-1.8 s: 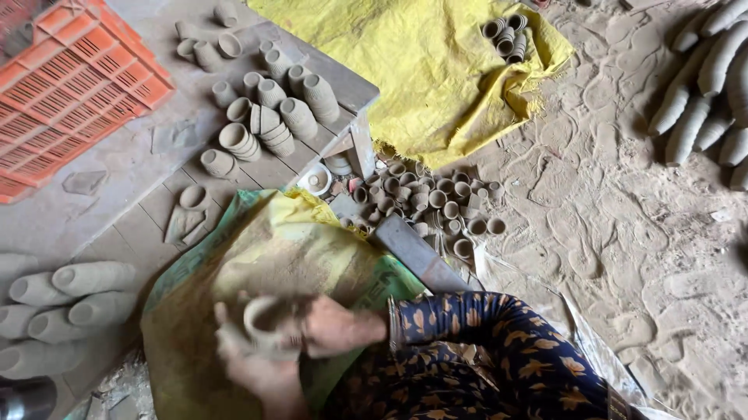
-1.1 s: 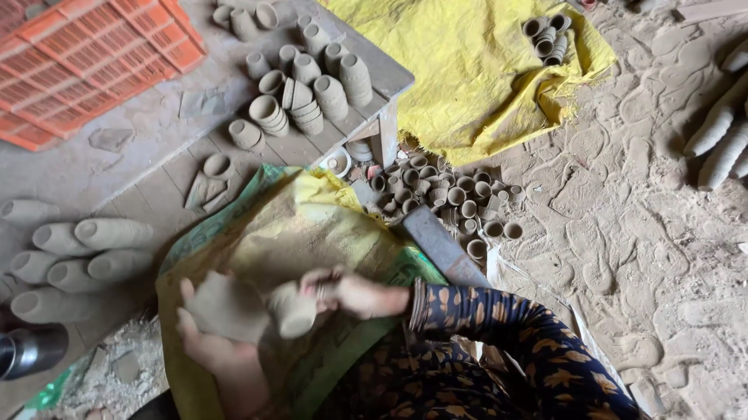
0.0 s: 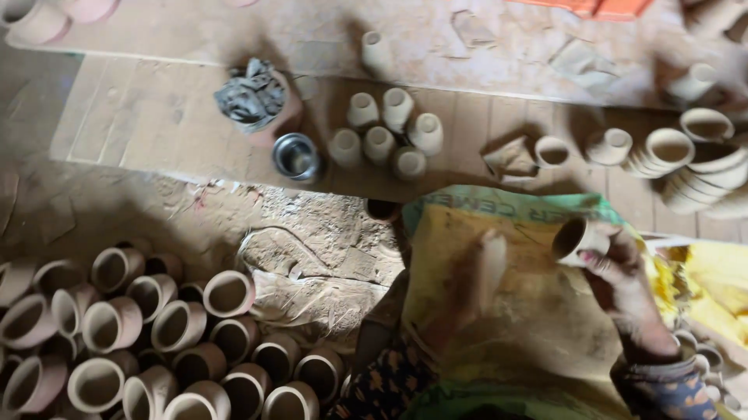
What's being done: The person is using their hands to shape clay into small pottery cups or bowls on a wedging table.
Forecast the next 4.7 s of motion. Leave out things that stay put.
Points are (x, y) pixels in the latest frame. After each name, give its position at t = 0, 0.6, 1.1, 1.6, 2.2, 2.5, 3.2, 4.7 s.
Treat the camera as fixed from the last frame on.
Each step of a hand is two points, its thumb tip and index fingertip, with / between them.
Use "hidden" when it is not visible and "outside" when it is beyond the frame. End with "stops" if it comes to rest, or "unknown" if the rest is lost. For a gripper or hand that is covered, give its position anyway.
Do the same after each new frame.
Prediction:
small ribbed clay cup: (580, 241) (452, 92) (411, 77) (432, 103) stops
small ribbed clay cup: (550, 152) (550, 152) (550, 152) (550, 152) (550, 152) (551, 170) (570, 220) (691, 320)
dusty piece of sandpaper: (492, 268) hidden hidden hidden hidden hidden (470, 271) (496, 272)
left hand: (495, 266)/(496, 240) (524, 312)/(523, 280) unknown
right hand: (584, 259)/(587, 230) (452, 115)/(462, 82) (417, 94)/(416, 81) (440, 122)/(438, 98) (554, 181)/(554, 167) (553, 179)/(553, 169) (611, 227)/(574, 204) (734, 289)/(687, 275)

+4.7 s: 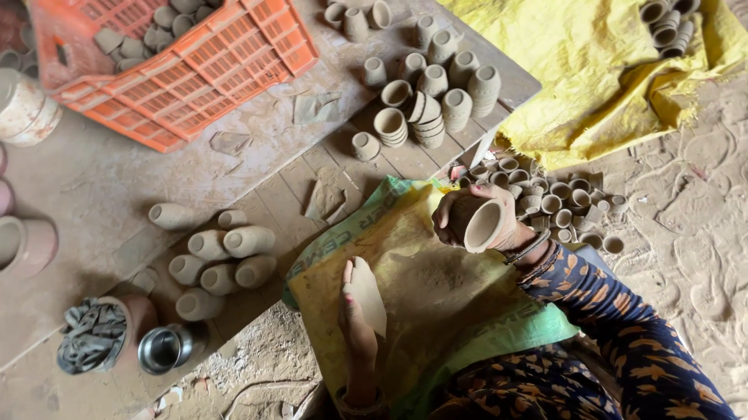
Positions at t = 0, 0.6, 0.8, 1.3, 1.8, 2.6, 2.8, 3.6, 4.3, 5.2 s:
small ribbed clay cup: (477, 223) (487, 208) (488, 212) (494, 212) (471, 224) hidden hidden (461, 238) (475, 229) (482, 219)
dusty piece of sandpaper: (368, 296) (481, 285) (500, 259) (502, 263) (441, 263) hidden hidden (428, 244) (431, 251) (435, 247)
left hand: (344, 294)/(348, 263) (466, 275)/(464, 233) (491, 257)/(483, 212) (487, 258)/(495, 227) (451, 249)/(426, 211) (430, 243)/(423, 226) (443, 246)/(434, 228) (403, 221)/(410, 203) (486, 245)/(481, 226) (439, 252)/(449, 233)
right hand: (477, 183)/(451, 198) (500, 181)/(467, 190) (502, 185)/(471, 191) (508, 189)/(478, 191) (484, 197)/(466, 205) (450, 251)/(447, 243) (448, 262)/(440, 252) (464, 229)/(450, 221) (471, 218)/(463, 213) (475, 215)/(473, 196)

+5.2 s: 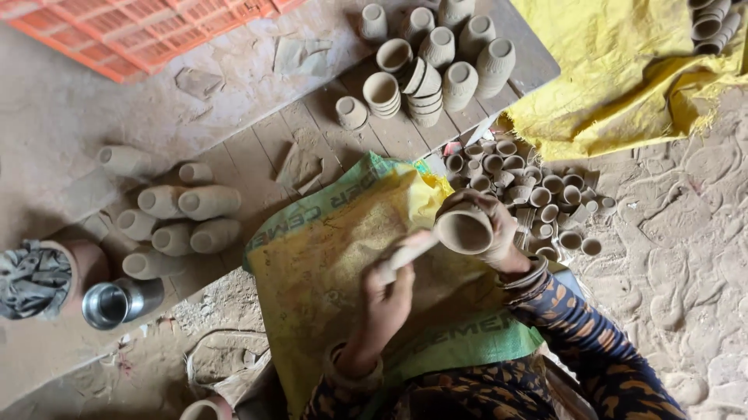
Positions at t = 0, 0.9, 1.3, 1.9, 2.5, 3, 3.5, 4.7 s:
small ribbed clay cup: (464, 229) (447, 235) (446, 249) (453, 234) (432, 235) (433, 235) (436, 244) (435, 250)
dusty piece of sandpaper: (407, 254) (450, 273) (449, 289) (441, 257) (431, 261) (422, 265) (444, 283) (439, 286)
left hand: (411, 259)/(425, 242) (455, 264)/(456, 241) (453, 273)/(455, 261) (453, 271)/(460, 261) (427, 261)/(428, 249) (439, 272)/(443, 256) (448, 279)/(444, 261) (439, 276)/(434, 257)
right hand: (457, 225)/(459, 199) (448, 228)/(434, 220) (454, 237)/(433, 231) (466, 225)/(447, 211) (435, 222)/(425, 216) (442, 225)/(425, 222) (436, 226)/(418, 233) (426, 246)/(419, 234)

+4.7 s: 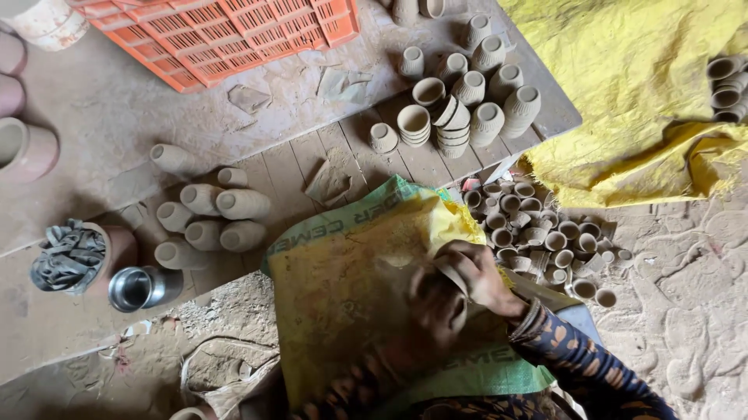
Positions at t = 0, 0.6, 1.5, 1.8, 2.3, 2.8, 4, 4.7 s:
small ribbed clay cup: (453, 273) (456, 259) (456, 258) (451, 256) hidden hidden hidden hidden
dusty piece of sandpaper: (456, 307) (441, 283) (454, 288) (414, 275) hidden hidden hidden hidden
left hand: (456, 297)/(453, 279) (465, 295)/(468, 280) (458, 288)/(461, 275) (430, 288)/(425, 250) (464, 303)/(465, 285) (450, 291)/(438, 261) (411, 259)/(423, 246) (426, 260)/(433, 243)
right hand: (446, 267)/(440, 256) (473, 247)/(453, 237) (461, 238)/(443, 244) (467, 234)/(449, 234) (441, 272)/(428, 255) (432, 278)/(425, 275) (424, 280)/(431, 272) (438, 287)/(435, 279)

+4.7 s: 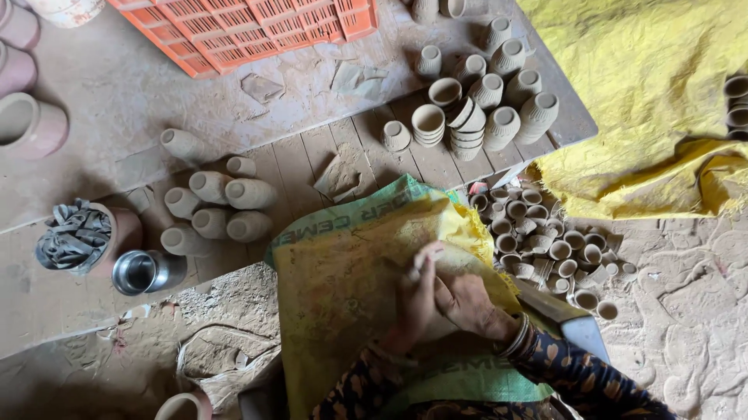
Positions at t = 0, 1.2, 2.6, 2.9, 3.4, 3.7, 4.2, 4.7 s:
small ribbed clay cup: hidden hidden (461, 263) (494, 252) (477, 253) (484, 265) (447, 348) (524, 347)
dusty piece of sandpaper: hidden hidden (402, 282) (406, 298) (400, 329) (353, 338) (404, 371) (406, 356)
left hand: (430, 264)/(437, 247) (423, 259)/(430, 244) (379, 255)/(405, 247) (381, 266)/(406, 253) (370, 307)/(391, 280) (342, 330)/(326, 298) (373, 373)/(380, 333) (374, 349)/(384, 308)
right hand: (437, 292)/(435, 284) (442, 287)/(435, 269) (475, 240)/(449, 246) (508, 224)/(464, 250) (495, 232)/(468, 232) (469, 286)/(475, 254) (469, 354)/(456, 346) (533, 306)/(495, 330)

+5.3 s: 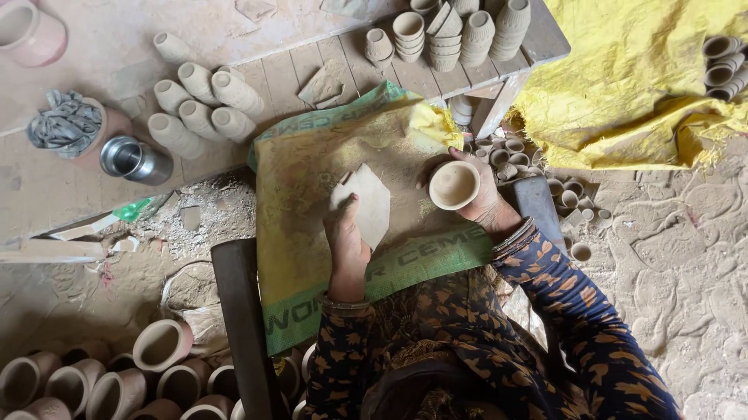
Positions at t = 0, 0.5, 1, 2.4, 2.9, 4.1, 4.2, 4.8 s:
small ribbed clay cup: (453, 184) (434, 170) (437, 162) (449, 187) (439, 190) (446, 183) (446, 184) (431, 194)
dusty piece of sandpaper: (365, 204) (361, 202) (373, 203) (404, 213) (394, 215) (406, 212) (393, 200) (430, 221)
left hand: (356, 197)/(349, 175) (349, 193)/(346, 176) (362, 197)/(357, 178) (463, 216)/(461, 193) (448, 212)/(446, 198) (406, 218)/(402, 199) (444, 216)/(439, 192) (439, 214)/(439, 205)
right hand: (456, 148)/(428, 170) (460, 154)/(431, 164) (465, 147)/(433, 149) (466, 164)/(441, 172) (451, 164)/(430, 175) (458, 151)/(430, 164) (456, 154)/(428, 165) (425, 192)/(418, 184)

